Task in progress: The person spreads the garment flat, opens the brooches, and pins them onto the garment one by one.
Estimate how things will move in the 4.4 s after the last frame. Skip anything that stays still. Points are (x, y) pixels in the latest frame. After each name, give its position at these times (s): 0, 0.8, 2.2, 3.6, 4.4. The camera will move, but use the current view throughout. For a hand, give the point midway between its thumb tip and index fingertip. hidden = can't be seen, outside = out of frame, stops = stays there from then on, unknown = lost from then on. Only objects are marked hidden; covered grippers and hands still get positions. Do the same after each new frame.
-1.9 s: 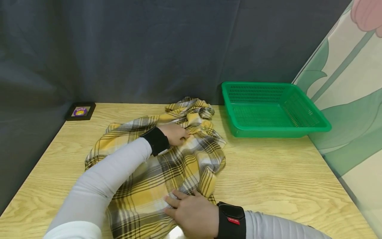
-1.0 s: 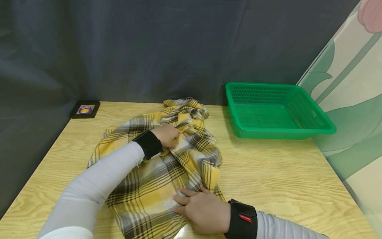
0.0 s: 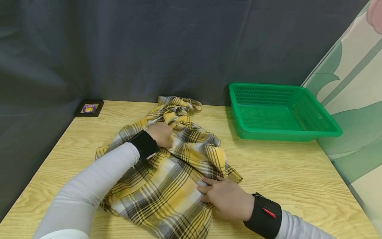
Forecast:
yellow plaid shirt: (170, 169) (175, 170) (181, 171) (189, 168) (198, 166)
left hand: (173, 143) (174, 144) (176, 138) (188, 126) (193, 95)
right hand: (210, 202) (221, 194) (238, 169) (253, 153) (291, 154)

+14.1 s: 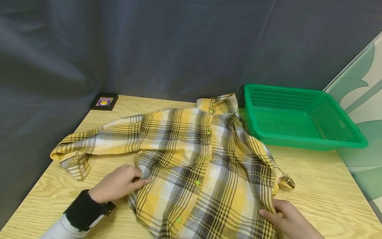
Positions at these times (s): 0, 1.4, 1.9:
left hand: (145, 183) (174, 124) (199, 118)

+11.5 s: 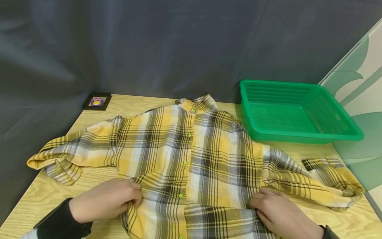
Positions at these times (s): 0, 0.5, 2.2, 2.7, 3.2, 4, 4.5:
left hand: (135, 202) (170, 237) (173, 196) (160, 222) (151, 203) (146, 203) (143, 181)
right hand: (256, 210) outside (224, 228) unknown

